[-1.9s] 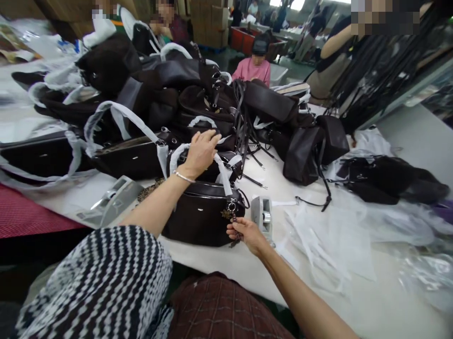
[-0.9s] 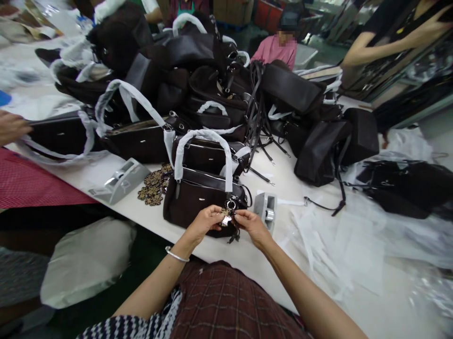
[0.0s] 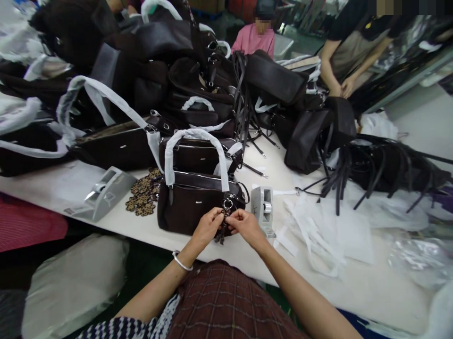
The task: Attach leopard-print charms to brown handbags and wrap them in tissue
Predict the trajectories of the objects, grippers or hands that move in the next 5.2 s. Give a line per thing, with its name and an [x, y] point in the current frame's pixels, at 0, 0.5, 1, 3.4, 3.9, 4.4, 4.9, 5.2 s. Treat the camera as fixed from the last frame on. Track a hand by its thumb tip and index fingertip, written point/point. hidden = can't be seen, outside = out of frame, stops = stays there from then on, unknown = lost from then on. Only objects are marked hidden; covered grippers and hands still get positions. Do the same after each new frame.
leopard-print charm: [225, 220] [223, 220] [222, 219] [218, 218] [218, 218] [213, 218] [217, 217] [218, 220]
white tissue sheet: hidden hidden [372, 235] [390, 219] [234, 230] [235, 245] [219, 223] [216, 219]
left hand: [226, 214]/[228, 214] [227, 215]/[223, 212] [230, 217]/[224, 216] [223, 212]/[222, 214] [226, 211]/[221, 214] [220, 211]/[218, 211] [221, 219]/[204, 197] [212, 221]/[202, 207]
right hand: [226, 218]/[232, 221] [228, 228]/[230, 226] [359, 239]/[352, 241] [389, 219]/[381, 212] [236, 231]/[246, 210] [237, 229]/[241, 234] [221, 207]/[221, 207] [220, 209]/[222, 206]

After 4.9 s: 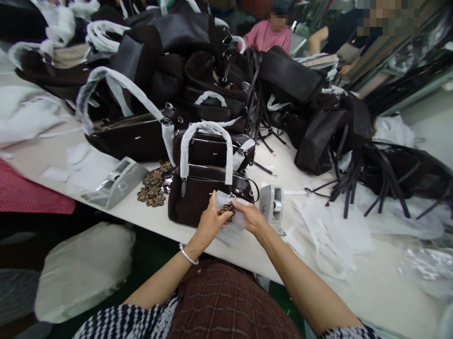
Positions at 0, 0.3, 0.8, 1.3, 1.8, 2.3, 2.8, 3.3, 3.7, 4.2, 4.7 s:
leopard-print charm: [228, 211] [229, 214] [230, 217] [231, 219] [232, 222] [222, 224] hidden hidden hidden hidden hidden
white tissue sheet: [230, 217] [227, 213] [232, 214] [232, 218] [229, 226] [224, 230] [223, 227] [218, 214] [218, 206] [222, 209] [223, 211]
left hand: [232, 213]/[215, 191] [223, 215]/[212, 201] [229, 220]/[230, 204] [228, 225]/[233, 211] [234, 209]/[232, 211] [228, 212]/[230, 209] [227, 214]/[226, 207] [231, 219]/[219, 209] [220, 209]/[218, 213] [221, 205]/[219, 199] [228, 204]/[220, 207]
right hand: [233, 201]/[232, 202] [232, 203]/[233, 201] [229, 202]/[231, 203] [229, 202]/[232, 204] [228, 202]/[228, 204] [244, 213]/[235, 213] [224, 205]/[224, 206] [223, 202]/[221, 201] [225, 199]/[220, 198] [226, 194]/[225, 193] [229, 191]/[221, 190]

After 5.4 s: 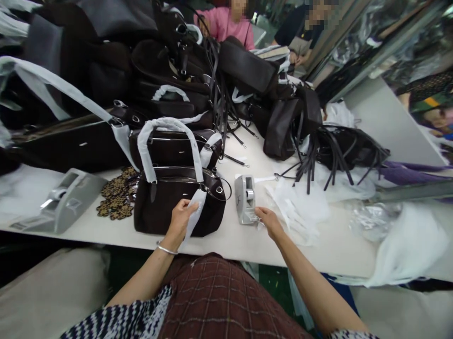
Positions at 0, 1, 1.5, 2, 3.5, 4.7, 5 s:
white tissue sheet: [193, 213] [193, 213] [193, 208] [187, 208] [188, 222] stops
piece of clear tape: hidden [257, 225] [210, 209] [190, 200] hidden hidden hidden
left hand: [199, 204]/[193, 205] [199, 204]/[192, 205] [196, 204]/[191, 206] [193, 204]/[189, 209] [192, 210]/[190, 211] [178, 235]/[184, 237] [182, 232]/[178, 242]
right hand: [254, 209]/[253, 210] [257, 228]/[258, 233] [215, 217]/[216, 214] [192, 200]/[197, 199] [198, 209]/[205, 209] [192, 204]/[191, 208] [192, 204]/[191, 207]

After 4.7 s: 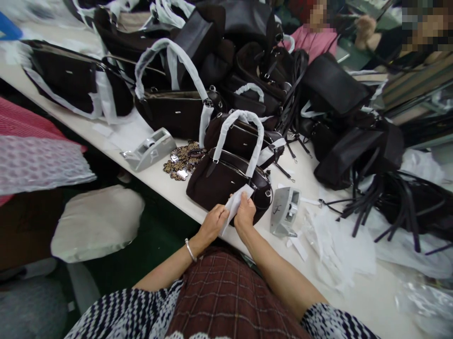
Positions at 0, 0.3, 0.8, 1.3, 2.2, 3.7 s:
left hand: [227, 212]/[229, 216] [229, 211]/[223, 218] [233, 213]/[228, 214] [233, 216]/[226, 214] [234, 215]/[230, 213] [231, 211]/[224, 191]
right hand: [244, 191]/[239, 194] [244, 191]/[240, 194] [233, 196]/[233, 197] [303, 229]/[301, 229] unknown

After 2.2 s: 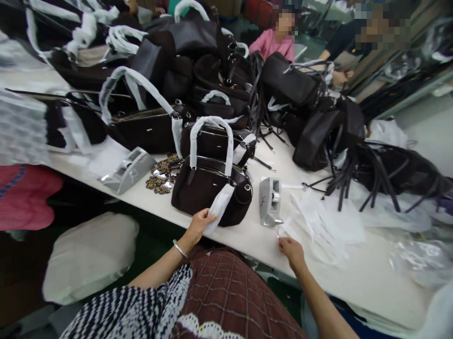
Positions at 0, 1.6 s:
left hand: [218, 215]/[216, 215] [213, 212]/[204, 194]

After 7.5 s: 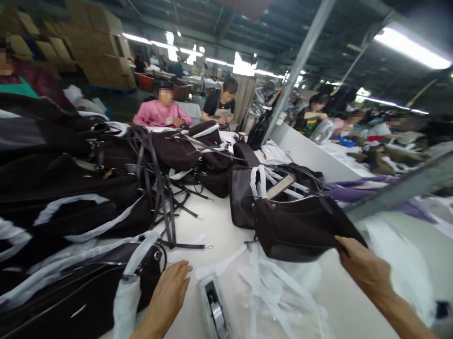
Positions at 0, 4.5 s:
dark brown handbag: [304, 227] [218, 191]
dark brown handbag: [244, 198] [151, 81]
left hand: [187, 277]/[192, 269] [127, 76]/[131, 78]
right hand: [342, 249]/[330, 233] [208, 210]/[204, 205]

